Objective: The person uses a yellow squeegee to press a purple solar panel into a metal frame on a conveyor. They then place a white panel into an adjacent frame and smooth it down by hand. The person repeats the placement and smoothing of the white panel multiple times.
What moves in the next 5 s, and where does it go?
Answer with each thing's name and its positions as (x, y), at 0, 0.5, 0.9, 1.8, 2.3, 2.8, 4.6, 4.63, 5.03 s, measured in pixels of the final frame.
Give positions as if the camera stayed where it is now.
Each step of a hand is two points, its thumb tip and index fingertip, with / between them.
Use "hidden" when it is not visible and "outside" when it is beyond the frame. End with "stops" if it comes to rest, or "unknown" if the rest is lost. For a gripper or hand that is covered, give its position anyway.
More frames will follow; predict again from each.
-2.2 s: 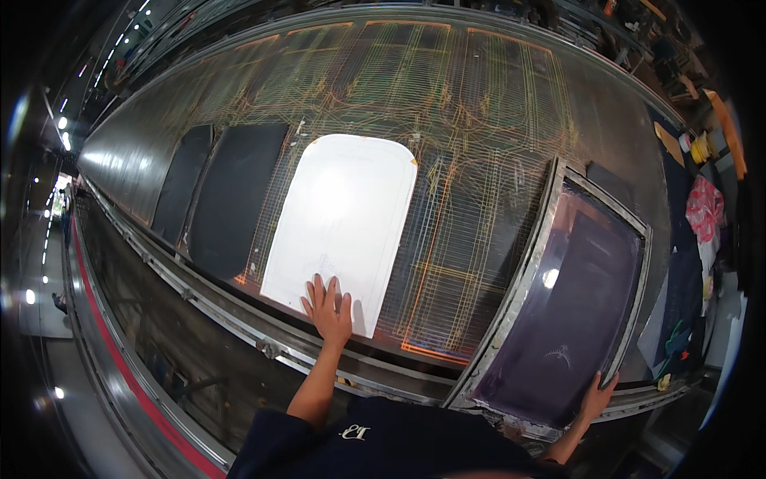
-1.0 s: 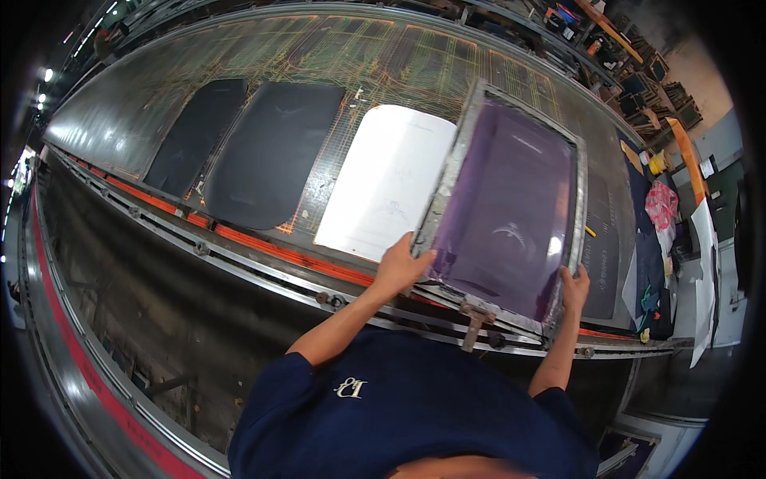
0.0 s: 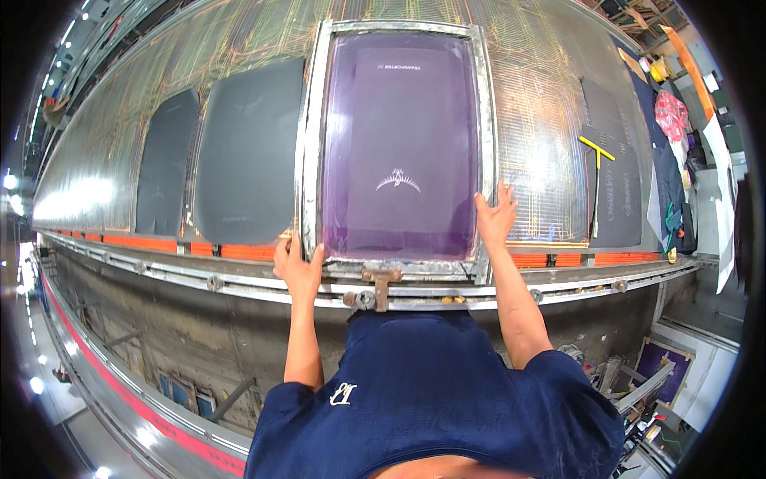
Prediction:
metal-framed purple printing screen: (399, 146) (400, 139) (400, 133) (400, 139) (397, 164) (398, 116) (596, 194) (595, 194) (605, 186)
left hand: (320, 249)/(296, 233) (320, 275)/(296, 259) (317, 284)/(288, 279) (315, 292)/(284, 286) (312, 291)/(282, 285) (314, 283)/(285, 281) (558, 289)/(551, 252) (557, 288)/(551, 252) (456, 245)/(452, 237)
right hand: (476, 196)/(502, 183) (475, 215)/(502, 194) (482, 230)/(507, 199) (484, 234)/(508, 199) (479, 207)/(511, 177) (406, 112)/(409, 88) (632, 229)/(637, 219) (632, 229)/(638, 219) (597, 231)/(598, 222)

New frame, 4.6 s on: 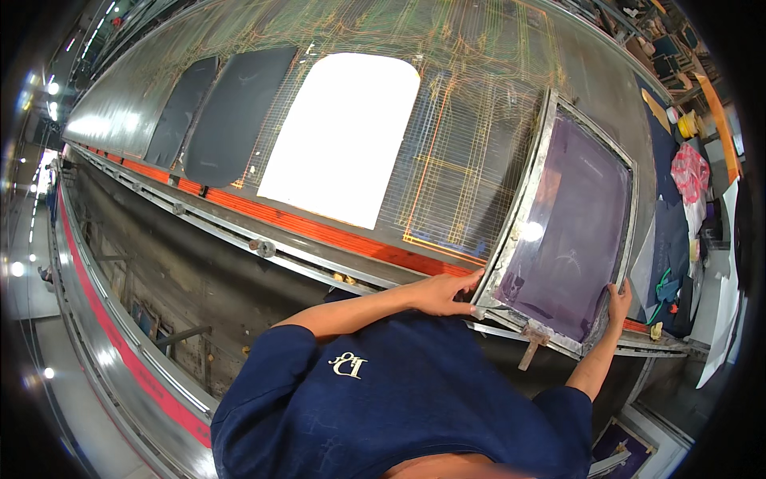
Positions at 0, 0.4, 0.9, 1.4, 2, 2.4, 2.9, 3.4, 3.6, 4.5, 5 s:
left hand: (471, 311)/(480, 270) (368, 229)/(372, 222) (298, 123)/(293, 114) (305, 118)/(296, 116) (293, 111)/(288, 117) (294, 111)/(288, 117) (289, 104)/(288, 107) (294, 109)/(290, 110) (296, 111)/(290, 114) (304, 113)/(296, 109) (283, 130)/(283, 126)
right hand: (612, 284)/(622, 275) (543, 261)/(549, 252) (384, 230)/(400, 225) (379, 235)/(397, 231) (368, 228)/(385, 227) (369, 231)/(386, 228) (369, 229)/(387, 228) (370, 227)/(388, 226) (366, 230)/(385, 229) (375, 231)/(392, 229) (393, 226)/(403, 225)

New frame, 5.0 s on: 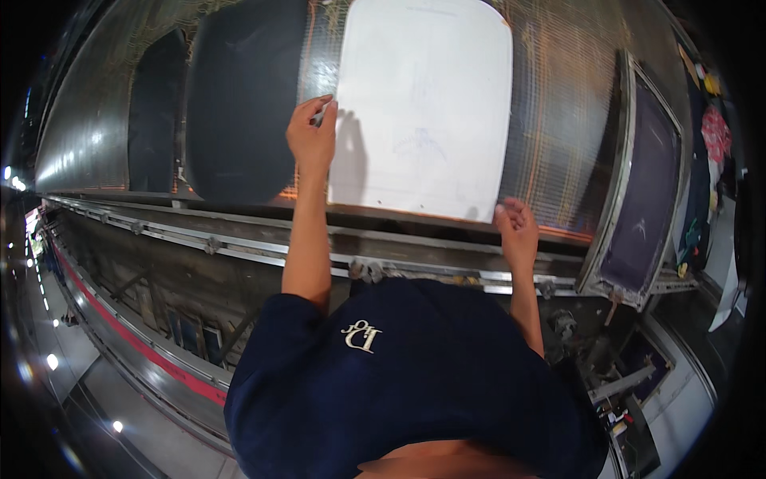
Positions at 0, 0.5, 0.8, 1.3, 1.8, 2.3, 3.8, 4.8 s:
metal-framed purple printing screen: (644, 188) (637, 182) (632, 180) (626, 178) (600, 139) (486, 82) (431, 58) (433, 72)
left hand: (333, 104)/(329, 98) (547, 230)/(541, 213) (600, 223)/(586, 218) (580, 233)/(563, 200) (520, 180)/(492, 148) (380, 137)/(350, 124) (321, 204)/(290, 186) (324, 191)/(302, 171)
right hand: (499, 207)/(504, 201) (667, 251)/(675, 250) (653, 235)/(659, 234) (649, 248)/(649, 244) (630, 240)/(638, 241) (558, 157)/(579, 147) (514, 210)/(545, 179) (509, 189)/(538, 165)

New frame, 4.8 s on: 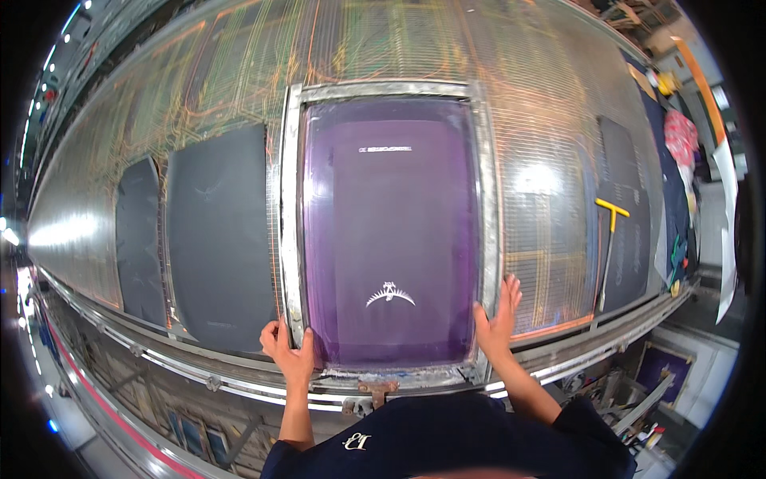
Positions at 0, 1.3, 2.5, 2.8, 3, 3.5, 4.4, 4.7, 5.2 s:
metal-framed purple printing screen: (388, 230) (596, 223) (612, 240) stops
white panel with rounded corners: (380, 239) (380, 239) (387, 229) (388, 228) (389, 228) (390, 229) (386, 225) stops
left hand: (308, 336)/(285, 320) (543, 337)/(543, 322) (372, 153)/(355, 131) (370, 154)/(357, 132) (372, 155)/(360, 133) (371, 152)/(364, 136) (387, 147)/(383, 126) (386, 147)/(387, 129) (390, 153)/(382, 126)
right hand: (478, 308)/(504, 278) (640, 267)/(651, 251) (439, 330)/(432, 320) (440, 333)/(432, 322) (440, 334)/(433, 322) (442, 336)/(435, 323) (432, 342)/(425, 323) stops

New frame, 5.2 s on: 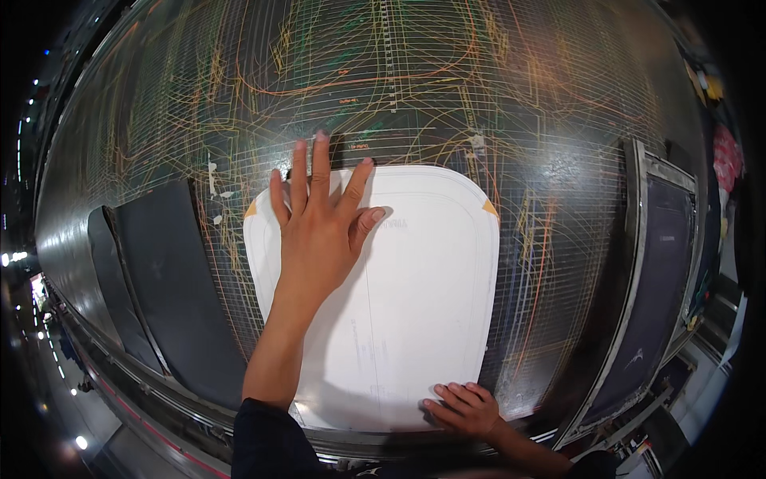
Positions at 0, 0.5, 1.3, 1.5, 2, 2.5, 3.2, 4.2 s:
metal-framed purple printing screen: (651, 299) (651, 299) (651, 299) (651, 299) (651, 299) (651, 299) (627, 299) (695, 292)
white panel with rounded corners: (376, 296) (379, 309) (376, 327) (372, 333) (369, 375) (543, 421) (674, 373) (707, 285)
left hand: (379, 210)/(366, 164) (268, 330)/(257, 313) (323, 395)/(298, 378) (329, 411)/(329, 398) (321, 413)/(339, 421) (437, 453)/(436, 424) (574, 391)/(571, 387) (634, 404)/(635, 386)
right hand: (434, 415)/(426, 401) (443, 394)/(433, 386) (483, 397)/(489, 378) (480, 393)/(486, 376) (422, 458)/(429, 439) outside/(579, 467) (637, 416)/(645, 403) (681, 419)/(687, 398)

